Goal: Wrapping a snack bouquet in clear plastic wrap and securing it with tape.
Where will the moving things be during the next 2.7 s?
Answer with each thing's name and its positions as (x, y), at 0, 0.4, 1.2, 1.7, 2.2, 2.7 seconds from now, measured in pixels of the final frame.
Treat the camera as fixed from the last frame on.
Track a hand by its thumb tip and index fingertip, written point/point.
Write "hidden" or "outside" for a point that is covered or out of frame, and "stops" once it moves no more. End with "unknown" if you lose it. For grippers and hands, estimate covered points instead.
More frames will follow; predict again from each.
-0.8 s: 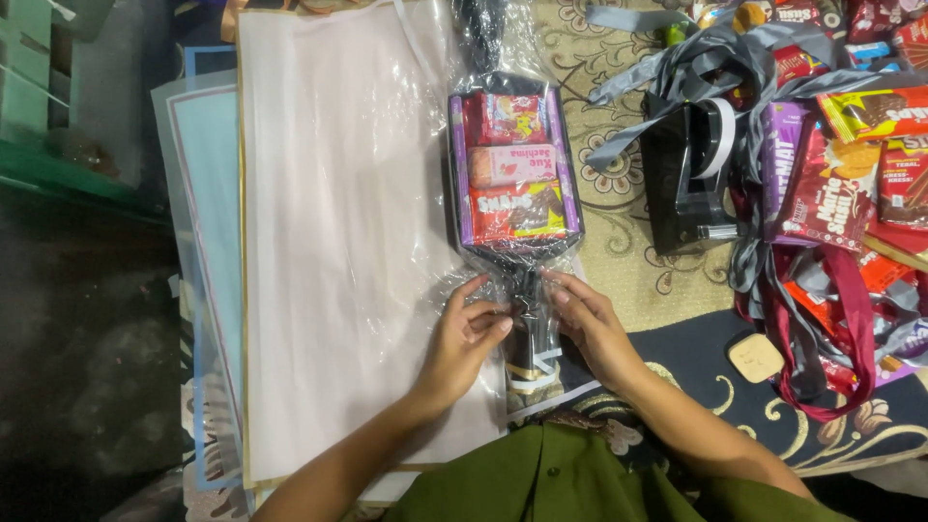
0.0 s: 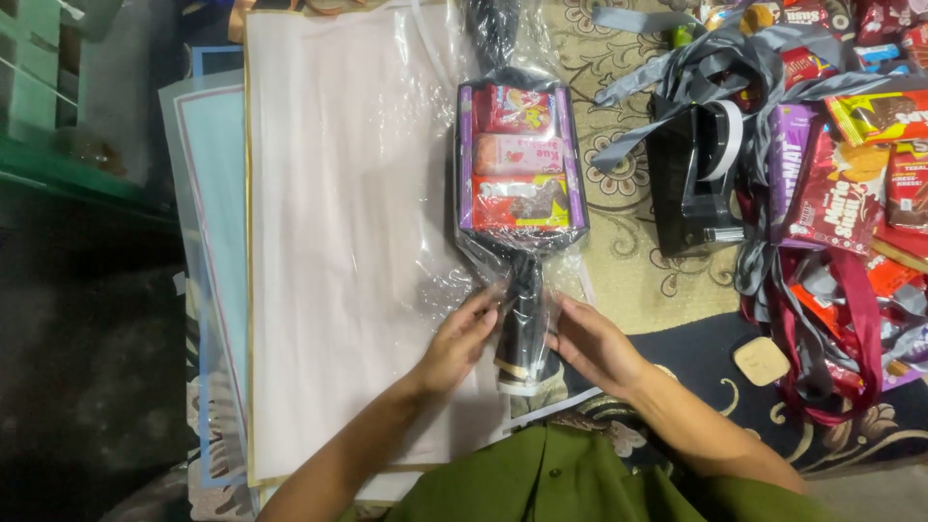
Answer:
left hand: (494, 315)/(507, 284) (453, 280)/(457, 247) (467, 274)/(459, 242) (473, 272)/(457, 240) (460, 263)/(459, 246) (480, 279)/(463, 247)
right hand: (560, 302)/(528, 292) (587, 280)/(537, 282) (597, 290)/(538, 290) (587, 300)/(535, 306) (621, 265)/(587, 250) (601, 270)/(558, 251)

